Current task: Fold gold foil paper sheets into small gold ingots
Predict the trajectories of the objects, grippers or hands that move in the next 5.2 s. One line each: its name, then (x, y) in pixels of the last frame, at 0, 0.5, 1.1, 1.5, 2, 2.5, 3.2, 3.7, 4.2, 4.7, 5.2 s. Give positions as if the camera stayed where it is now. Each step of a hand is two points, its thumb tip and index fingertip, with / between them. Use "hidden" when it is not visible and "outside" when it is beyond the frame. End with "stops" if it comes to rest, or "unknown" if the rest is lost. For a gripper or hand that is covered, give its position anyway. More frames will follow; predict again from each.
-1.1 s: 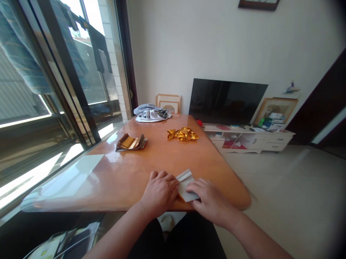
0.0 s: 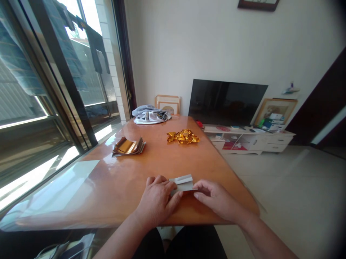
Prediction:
left hand: (181, 192)/(177, 196) (179, 183)/(180, 183) (179, 181)/(178, 185) (180, 182)/(178, 187) (177, 182)/(176, 187) (164, 176)/(167, 174) (171, 196)/(174, 198) (171, 195)/(176, 194) (171, 195)/(175, 195) (177, 191)/(176, 195) (176, 186)/(174, 192)
right hand: (197, 194)/(194, 195) (194, 181)/(196, 188) (198, 178)/(193, 175) (198, 182)/(192, 173) (192, 190)/(186, 185) (188, 193)/(183, 189) (188, 194)/(184, 189) (191, 191)/(188, 189) (192, 190)/(190, 189) stops

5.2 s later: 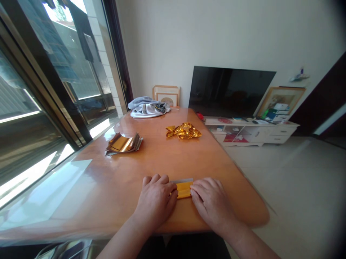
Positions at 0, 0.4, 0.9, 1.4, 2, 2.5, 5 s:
left hand: (177, 190)/(174, 196) (177, 192)/(177, 195) (177, 192)/(177, 195) (177, 192)/(177, 196) (177, 190)/(175, 196) (180, 196)/(176, 195) unknown

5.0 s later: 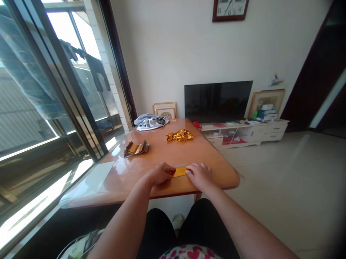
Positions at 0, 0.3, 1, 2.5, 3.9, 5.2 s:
gold foil paper sheet with white backing: (180, 170) (180, 170) (180, 171) (172, 171) (172, 168) (174, 168)
right hand: (188, 170)/(188, 171) (188, 171)/(187, 171) (185, 171)/(184, 172) (175, 175)/(175, 175) (177, 169)/(177, 173) (181, 170)/(180, 171)

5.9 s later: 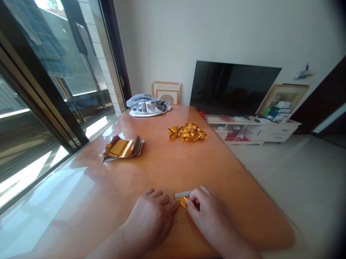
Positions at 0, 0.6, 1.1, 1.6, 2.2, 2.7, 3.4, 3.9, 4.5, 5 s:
gold foil paper sheet with white backing: (183, 199) (183, 199) (183, 200) (184, 200) (186, 200) (187, 201) (189, 202) (188, 205) (190, 209) (188, 207)
left hand: (174, 213)/(175, 213) (174, 213)/(175, 213) (173, 214)/(177, 211) (172, 214)/(177, 212) (173, 211)/(175, 212) (180, 213)/(179, 217) (184, 222)/(186, 219) (184, 229)/(194, 220) (187, 242)/(201, 234) (180, 211)/(180, 203)
right hand: (194, 201)/(195, 207) (194, 200)/(195, 207) (196, 202)/(195, 205) (194, 205)/(191, 210) (193, 208)/(188, 207) (193, 208)/(191, 211) (196, 211)/(193, 212) (200, 213)/(191, 209) (200, 213)/(190, 209) (196, 210)/(191, 208)

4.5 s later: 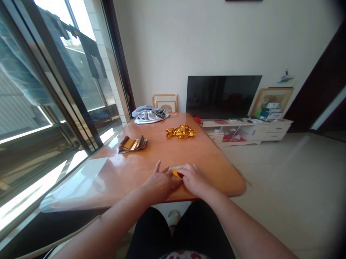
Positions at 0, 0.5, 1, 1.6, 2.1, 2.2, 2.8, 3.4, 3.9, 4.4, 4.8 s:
gold foil paper sheet with white backing: (176, 173) (175, 172) (175, 173) (174, 172) (176, 172) (176, 173) (179, 173) (184, 173) stops
left hand: (173, 187)/(182, 185) (169, 172)/(170, 171) (173, 175)/(172, 163) (165, 172)/(167, 158) (168, 176)/(174, 168) (170, 177)/(176, 170) (177, 182)/(179, 182) (179, 175)/(177, 179) (179, 176)/(178, 179) (182, 175)/(178, 179) (181, 174)/(178, 180)
right hand: (183, 175)/(177, 175) (180, 173)/(178, 175) (179, 175)/(178, 174) (179, 175)/(177, 175) (179, 175)/(177, 173) (179, 175)/(178, 174) (186, 177)/(180, 174) (200, 177)/(195, 175) (192, 175)/(190, 177) (194, 177)/(187, 174) (193, 173)/(188, 173)

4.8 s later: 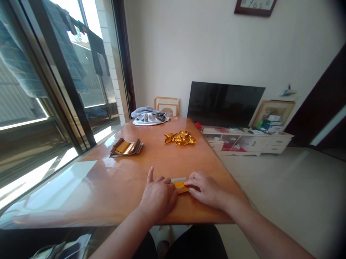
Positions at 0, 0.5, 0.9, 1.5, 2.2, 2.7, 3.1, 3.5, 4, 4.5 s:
left hand: (177, 190)/(174, 196) (175, 187)/(175, 194) (175, 190)/(178, 189) (175, 194)/(179, 197) (176, 196)/(178, 199) (175, 194)/(180, 191) (175, 194)/(180, 194) (175, 193)/(180, 194) (175, 194)/(183, 189) (176, 193)/(185, 190)
right hand: (191, 189)/(186, 189) (187, 185)/(185, 187) (184, 184)/(185, 182) (185, 185)/(186, 183) (184, 182)/(185, 184) (183, 182)/(186, 182) stops

